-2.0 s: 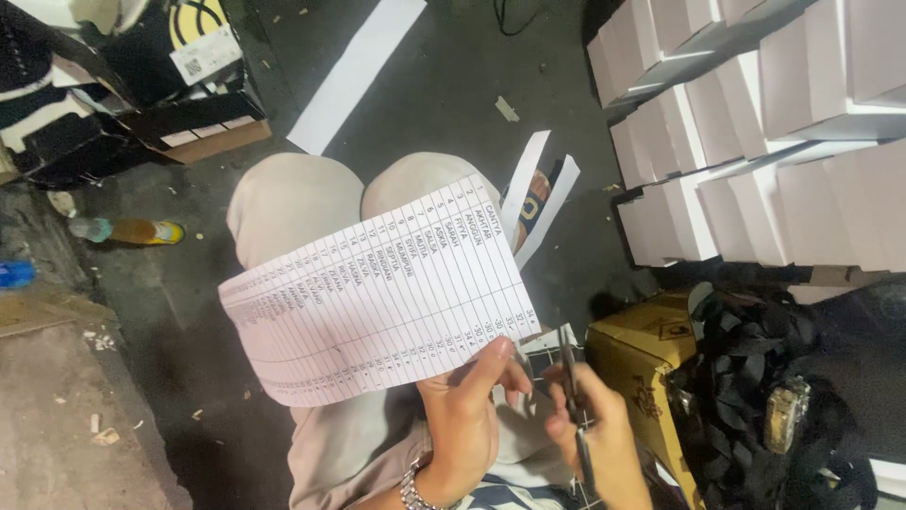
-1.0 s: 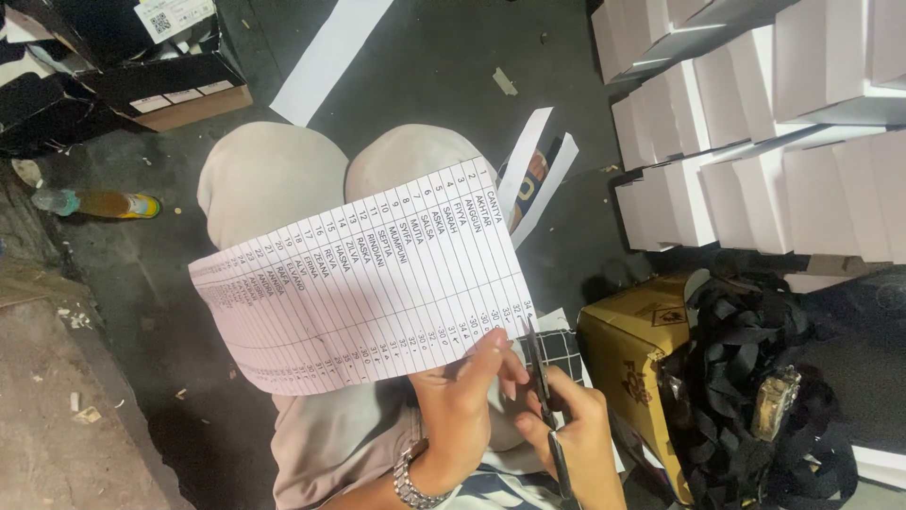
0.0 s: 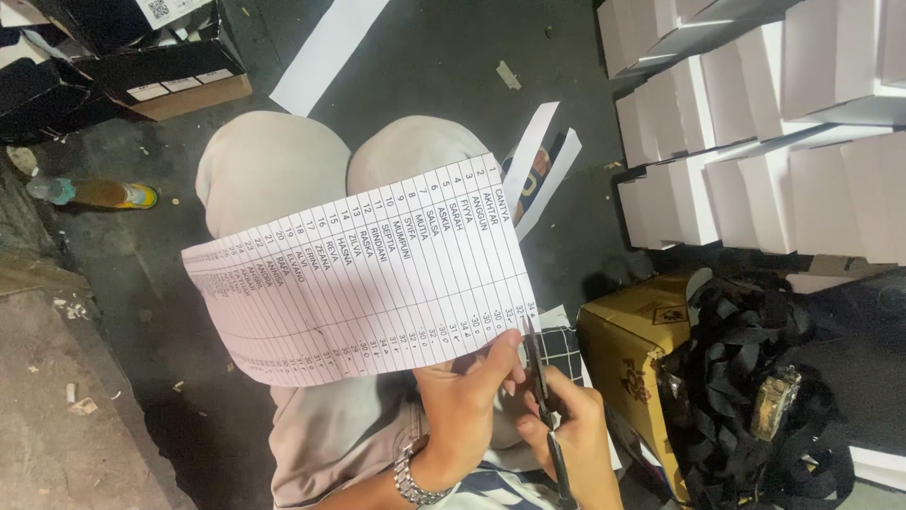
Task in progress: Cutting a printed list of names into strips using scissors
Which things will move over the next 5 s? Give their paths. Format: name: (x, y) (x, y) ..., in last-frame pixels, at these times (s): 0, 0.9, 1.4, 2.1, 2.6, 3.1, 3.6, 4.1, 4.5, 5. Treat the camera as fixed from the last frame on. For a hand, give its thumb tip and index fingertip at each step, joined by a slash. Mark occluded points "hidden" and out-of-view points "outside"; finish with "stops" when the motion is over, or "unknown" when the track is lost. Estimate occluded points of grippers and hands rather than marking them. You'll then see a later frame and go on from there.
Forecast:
black scissors: (541, 380) (539, 381) (539, 381) (539, 376) (539, 374) (539, 369) (539, 366) stops
right hand: (522, 423)/(528, 410) (522, 423)/(523, 407) (524, 415)/(531, 412) (519, 415)/(526, 407) (514, 413)/(532, 408) (519, 413)/(531, 408) (515, 406)/(528, 407) (519, 409)/(531, 405) (519, 405)/(532, 405) (515, 397)/(532, 403)

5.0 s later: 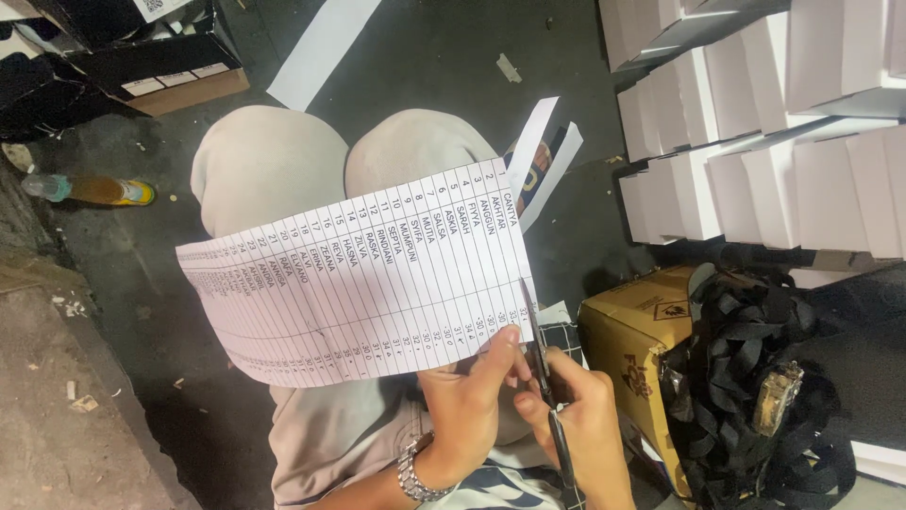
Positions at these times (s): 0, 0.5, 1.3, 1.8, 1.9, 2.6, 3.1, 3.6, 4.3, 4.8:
black scissors: (541, 357) (541, 354) (540, 348) (541, 343) (541, 343) (540, 338) (540, 334) (541, 331) stops
left hand: (515, 331)/(519, 355) (515, 331)/(518, 379) (517, 332)/(519, 379) (517, 333)/(518, 375) (516, 333)/(518, 379) (515, 336)/(513, 362) (514, 336)/(511, 356) (514, 338)/(512, 350) (511, 340)/(507, 338) (517, 464)/(472, 501)
right hand: (518, 395)/(534, 400) (517, 398)/(536, 397) (510, 384)/(537, 395) (514, 383)/(535, 389) (515, 381)/(538, 392) (508, 366)/(522, 371) (512, 368)/(530, 376) (507, 360)/(537, 380) (502, 356)/(523, 365) (515, 357)/(521, 344)

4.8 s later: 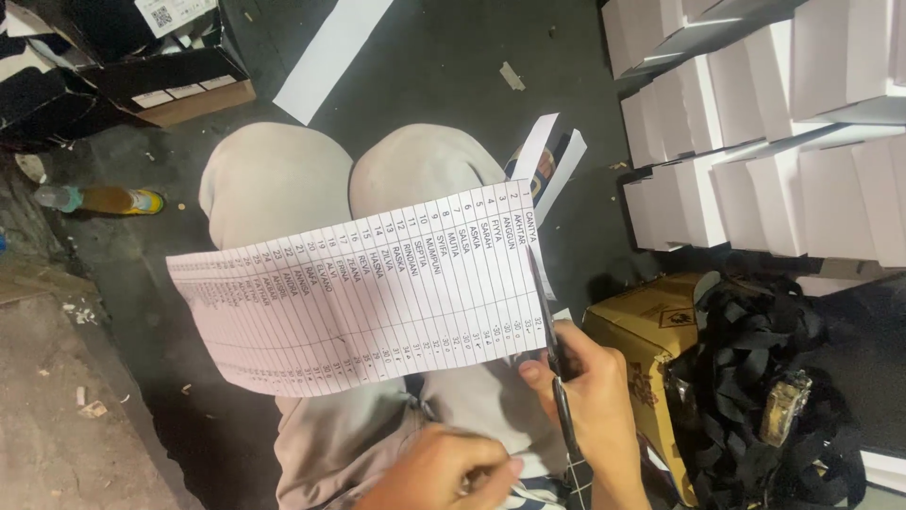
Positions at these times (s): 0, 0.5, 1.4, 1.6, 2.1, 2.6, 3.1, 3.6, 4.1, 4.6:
black scissors: (549, 333) (553, 324) (553, 313) (552, 311) (551, 311) (552, 304) (552, 301) (552, 297) (552, 290) (551, 287)
left hand: (523, 470)/(478, 506) (514, 207)/(492, 209) (514, 198)/(501, 201) (512, 196)/(501, 201) (515, 192)/(500, 200) stops
right hand: (521, 363)/(526, 350) (519, 354)/(526, 337) (523, 341)/(535, 343) (523, 338)/(521, 327) (516, 337)/(524, 331) (517, 330)/(522, 322) (515, 328)/(528, 328) (516, 326)/(517, 313) (514, 320)/(518, 305) (513, 322)/(520, 305)

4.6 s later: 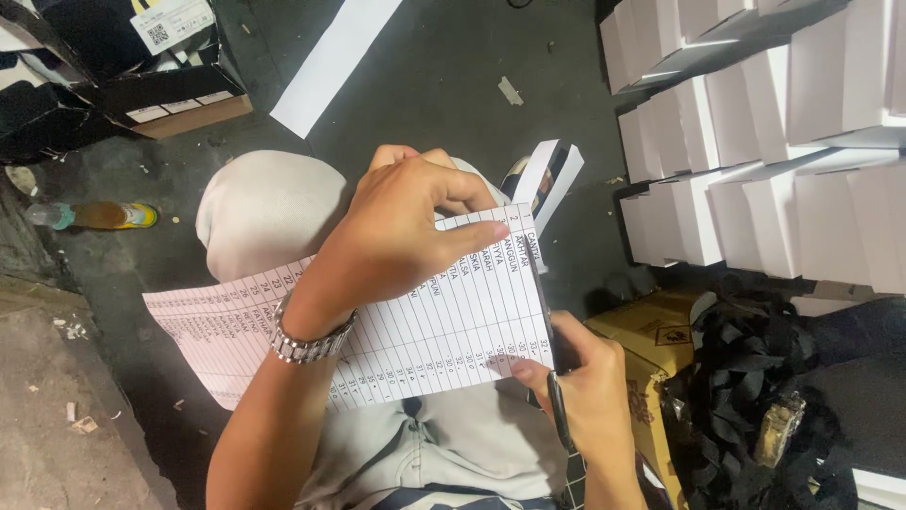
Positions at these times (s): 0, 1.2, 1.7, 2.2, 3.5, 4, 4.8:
black scissors: (548, 323) (547, 314) (548, 308) (548, 306) (548, 295) (545, 289) (544, 284)
right hand: (509, 360)/(517, 338) (510, 353)/(518, 335) (506, 343)/(518, 322) (498, 342)/(515, 323) (500, 328)/(519, 320) (500, 324)/(518, 302) (495, 324)/(515, 300)

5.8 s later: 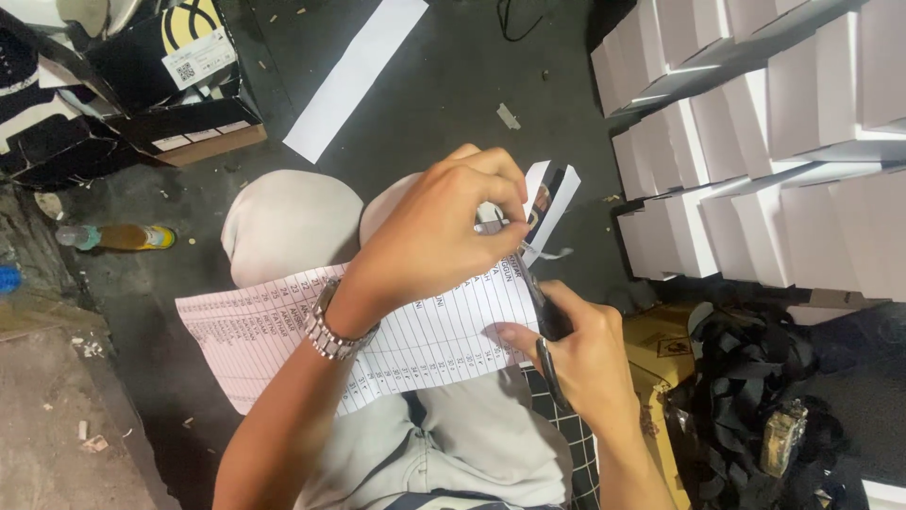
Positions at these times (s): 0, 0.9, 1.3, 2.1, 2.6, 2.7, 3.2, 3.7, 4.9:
printed name list sheet: (375, 333) (371, 343) (372, 341) (443, 327) (499, 330) (507, 330) (483, 315) (384, 324) (389, 308)
black scissors: (538, 302) (536, 302) (536, 302) hidden hidden hidden (637, 303) (561, 313) (556, 413)
thin cut paper name strip: (545, 255) hidden hidden (219, 180) (250, 244) (250, 243) (227, 240) (227, 240) hidden
left hand: (522, 228)/(516, 243) (501, 233)/(474, 251) (510, 207)/(496, 226) (174, 191)/(184, 199) (218, 262)/(221, 264) (220, 266)/(223, 262) (174, 337)/(163, 327) (498, 419)/(504, 402) (528, 365)/(519, 379)
right hand: (491, 331)/(516, 306) (491, 334)/(516, 324) (496, 334)/(525, 338) (560, 331)/(557, 327) unknown

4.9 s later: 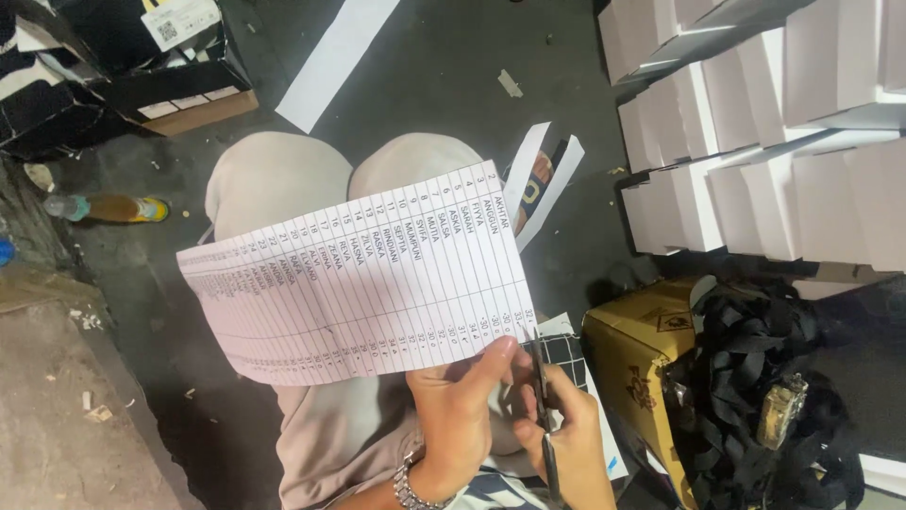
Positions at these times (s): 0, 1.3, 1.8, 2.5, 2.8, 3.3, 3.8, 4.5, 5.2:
black scissors: (541, 390) (536, 380) (536, 379) (535, 377) (532, 372) (533, 368) (532, 368) (531, 357) (531, 351)
left hand: (511, 340)/(502, 355) (508, 339)/(506, 353) (508, 340)/(504, 350) (506, 340)/(507, 350) (510, 344)/(509, 358) (509, 343)/(509, 353) (500, 341)/(506, 363) (504, 341)/(501, 392) (505, 340)/(499, 380)
right hand: (515, 425)/(522, 400) (515, 421)/(518, 402) (512, 420)/(526, 414) (512, 425)/(525, 412) (512, 418)/(523, 406) (507, 412)/(518, 403) (508, 414)/(519, 407) (508, 402)/(523, 401) (503, 393)/(524, 401)

